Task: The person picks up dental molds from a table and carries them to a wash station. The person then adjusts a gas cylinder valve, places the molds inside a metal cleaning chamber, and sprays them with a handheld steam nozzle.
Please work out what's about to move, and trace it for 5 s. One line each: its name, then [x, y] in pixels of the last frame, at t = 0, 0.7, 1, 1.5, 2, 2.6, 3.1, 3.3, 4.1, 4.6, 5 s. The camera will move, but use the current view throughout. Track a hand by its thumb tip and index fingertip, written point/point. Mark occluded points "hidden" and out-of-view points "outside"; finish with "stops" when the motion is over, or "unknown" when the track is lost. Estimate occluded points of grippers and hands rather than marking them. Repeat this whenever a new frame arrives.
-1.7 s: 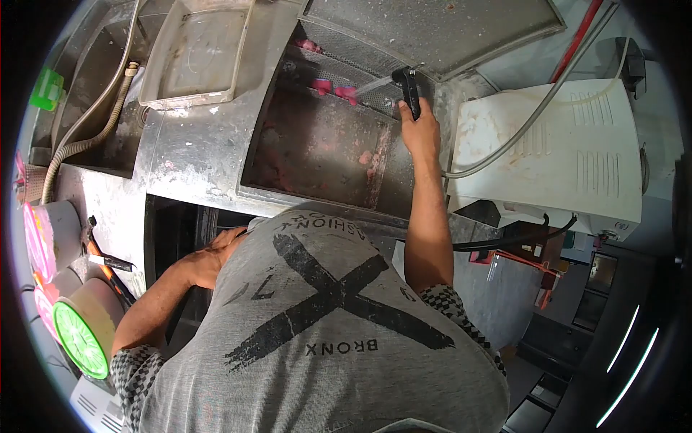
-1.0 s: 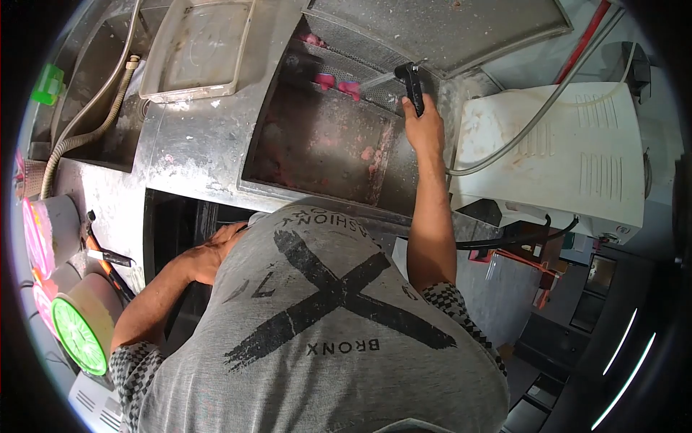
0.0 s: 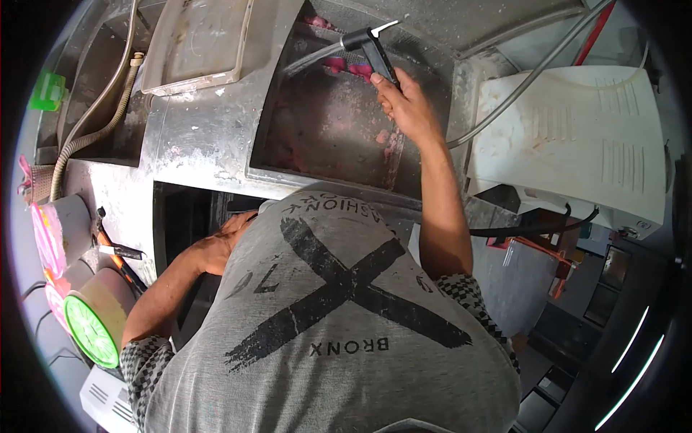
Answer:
black handheld steam nozzle: [375, 55] [362, 62] [382, 53] [411, 49] [419, 42] [461, 31] outside outside [441, 41] [412, 60] [415, 58]
right hand: [375, 73]/[380, 88] [362, 84]/[367, 81] [373, 73]/[382, 74] [398, 69]/[412, 68] [405, 59]/[419, 60] [446, 44]/[459, 46] [504, 5]/[514, 16] outside/[519, 2] [440, 54]/[445, 64] [407, 77]/[418, 80] [410, 75]/[420, 79]

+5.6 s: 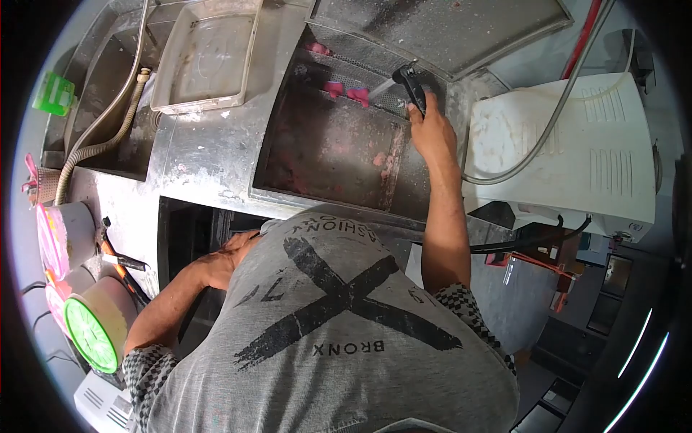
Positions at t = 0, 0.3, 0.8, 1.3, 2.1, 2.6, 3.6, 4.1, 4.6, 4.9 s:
black handheld steam nozzle: [413, 88] [411, 87] [411, 94] [423, 101] [433, 115] [438, 115] [442, 110] [442, 108] [440, 109] [436, 111]
right hand: [414, 105]/[428, 97] [411, 102]/[428, 90] [409, 109]/[420, 105] [418, 116]/[429, 111] [427, 130]/[437, 131] [430, 130]/[440, 130] [433, 124]/[442, 127] [434, 122]/[443, 125] [432, 124]/[441, 126] [428, 125]/[436, 126]

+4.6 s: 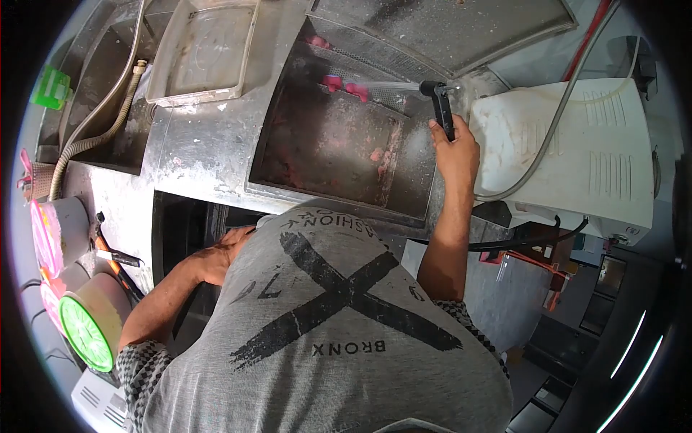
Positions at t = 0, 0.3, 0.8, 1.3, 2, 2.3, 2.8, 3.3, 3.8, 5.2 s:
black handheld steam nozzle: [441, 106] [436, 108] [435, 109] [435, 108] [431, 106] [430, 105] [435, 107] [439, 108] hidden [425, 102]

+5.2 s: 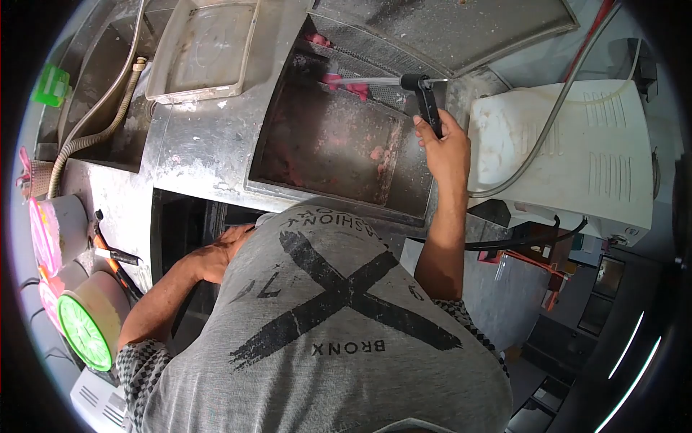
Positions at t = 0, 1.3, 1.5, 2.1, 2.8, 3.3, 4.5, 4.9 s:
black handheld steam nozzle: [426, 101] [437, 107] [441, 114] [450, 116] [449, 118] [448, 116] [420, 98] [420, 96]
left hand: [245, 291]/[264, 227] [247, 289]/[265, 228] [247, 288]/[265, 226] [301, 197]/[317, 178] [367, 91]/[368, 86] [367, 78]/[362, 78] [357, 83]/[355, 80] [356, 75]/[352, 76]
right hand: [419, 117]/[427, 115] [428, 122]/[436, 121] [432, 128]/[440, 126] [443, 129]/[450, 130] [444, 126]/[451, 132] [445, 124]/[451, 130] [418, 108]/[427, 112] [417, 106]/[426, 109]

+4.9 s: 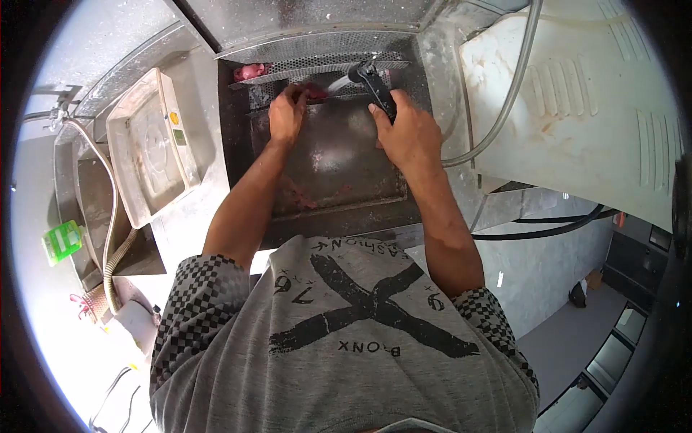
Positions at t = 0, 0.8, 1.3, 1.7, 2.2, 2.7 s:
black handheld steam nozzle: [376, 88] [355, 103] [317, 107] [300, 108] [295, 107] [286, 110]
left hand: [305, 88]/[303, 88] [261, 260]/[256, 272] [263, 257]/[247, 257] stops
right hand: [376, 106]/[393, 98] [358, 124]/[375, 115] [325, 128]/[339, 116] [306, 128]/[320, 116] [302, 124]/[314, 115] [293, 131]/[306, 120]

